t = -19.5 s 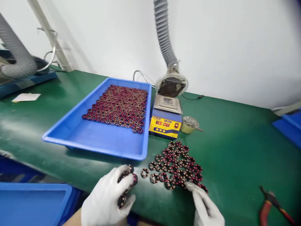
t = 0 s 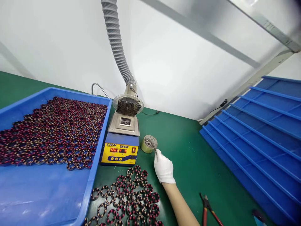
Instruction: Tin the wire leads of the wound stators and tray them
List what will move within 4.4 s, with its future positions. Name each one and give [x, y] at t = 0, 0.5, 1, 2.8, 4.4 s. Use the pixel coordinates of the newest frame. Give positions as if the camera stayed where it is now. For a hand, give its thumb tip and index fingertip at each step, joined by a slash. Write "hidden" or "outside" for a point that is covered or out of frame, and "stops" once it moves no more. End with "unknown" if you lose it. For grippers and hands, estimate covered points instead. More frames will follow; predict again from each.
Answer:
right hand: [157, 153]/[155, 152] [153, 151]/[154, 151] [158, 149]/[158, 150] [173, 169]/[166, 159] [256, 165]/[225, 162]

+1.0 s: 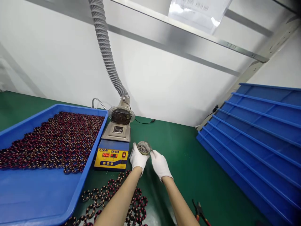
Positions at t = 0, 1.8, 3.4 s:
left hand: [143, 149]/[136, 144] outside [159, 202]/[165, 174]
right hand: [148, 153]/[149, 155] [138, 158]/[137, 152] [186, 147]/[170, 148]

